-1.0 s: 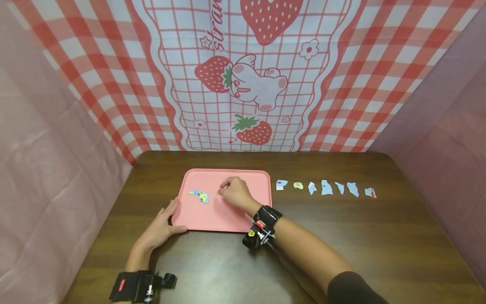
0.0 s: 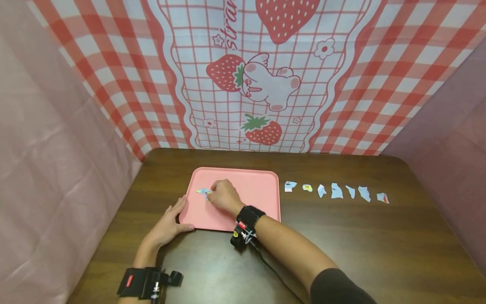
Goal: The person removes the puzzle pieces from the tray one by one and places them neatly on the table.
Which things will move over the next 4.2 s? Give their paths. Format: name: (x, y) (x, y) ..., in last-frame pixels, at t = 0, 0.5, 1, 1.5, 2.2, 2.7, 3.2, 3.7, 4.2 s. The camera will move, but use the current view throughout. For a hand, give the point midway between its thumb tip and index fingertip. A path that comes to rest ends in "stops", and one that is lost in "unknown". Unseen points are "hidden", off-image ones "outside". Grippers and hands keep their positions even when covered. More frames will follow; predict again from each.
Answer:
blue and yellow puzzle piece: (206, 193) (207, 194) (215, 198) (244, 195) (317, 187) (375, 187) (400, 196) (405, 199) hidden
right hand: (215, 195) (217, 197) (224, 198) (253, 194) (324, 183) (382, 185) (409, 194) (415, 199) unknown

